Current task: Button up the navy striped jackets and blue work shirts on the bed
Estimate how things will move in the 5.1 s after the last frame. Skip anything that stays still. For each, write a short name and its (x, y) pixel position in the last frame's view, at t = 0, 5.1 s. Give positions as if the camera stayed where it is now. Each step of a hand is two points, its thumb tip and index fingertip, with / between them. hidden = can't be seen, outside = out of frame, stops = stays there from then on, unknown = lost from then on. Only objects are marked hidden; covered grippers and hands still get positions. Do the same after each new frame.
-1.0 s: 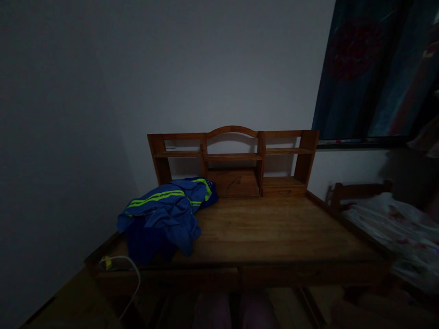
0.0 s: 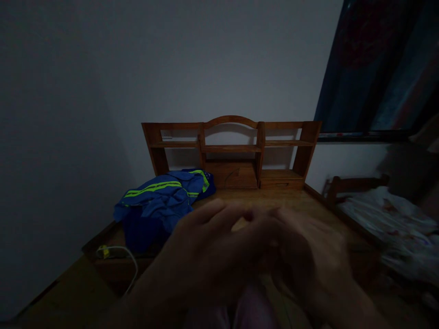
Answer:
blue work shirt with green stripes: (163, 196) (249, 209)
left hand: (257, 246)/(263, 232) (237, 200)/(238, 193)

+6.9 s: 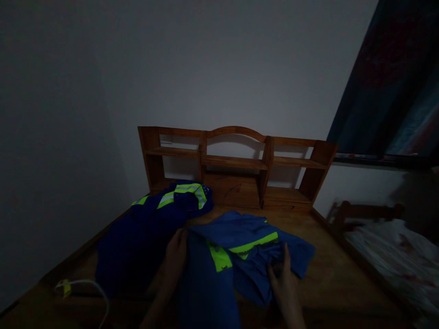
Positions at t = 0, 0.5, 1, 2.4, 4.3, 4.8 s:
blue work shirt with green stripes: (237, 256) (230, 241) (245, 263) (272, 258) (272, 261) (323, 209)
left hand: (188, 232)/(190, 233) (207, 217)/(210, 206) (217, 258)/(214, 232) (213, 288)/(223, 267) unknown
right hand: (273, 264)/(287, 248) (249, 263)/(270, 234) (287, 241)/(282, 236) (224, 246)/(214, 246) (354, 139)/(334, 130) outside

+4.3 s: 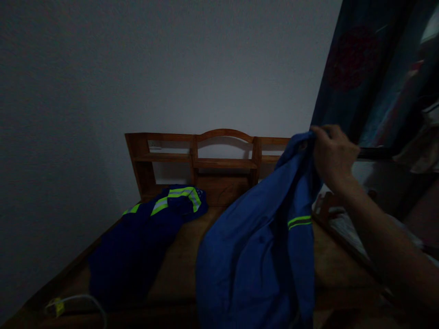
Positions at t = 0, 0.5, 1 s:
blue work shirt with green stripes: (264, 247) (303, 196) (300, 204)
right hand: (321, 136)/(306, 129) (334, 12)/(312, 16) (313, 48)/(336, 54)

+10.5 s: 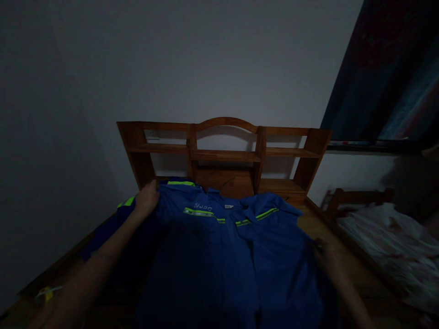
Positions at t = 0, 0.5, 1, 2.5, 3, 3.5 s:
blue work shirt with green stripes: (226, 260) (223, 263) (229, 258) (231, 241) (227, 242) (228, 247)
left hand: (160, 191)/(160, 189) (204, 201)/(204, 196) (222, 209)/(223, 205) (231, 209)/(228, 211) (227, 214)/(229, 215) (228, 213)/(229, 213)
right hand: (310, 245)/(309, 248) (287, 242)/(281, 226) (242, 208)/(239, 203) (236, 210)/(234, 210) (233, 213)/(230, 213) (234, 214)/(233, 212)

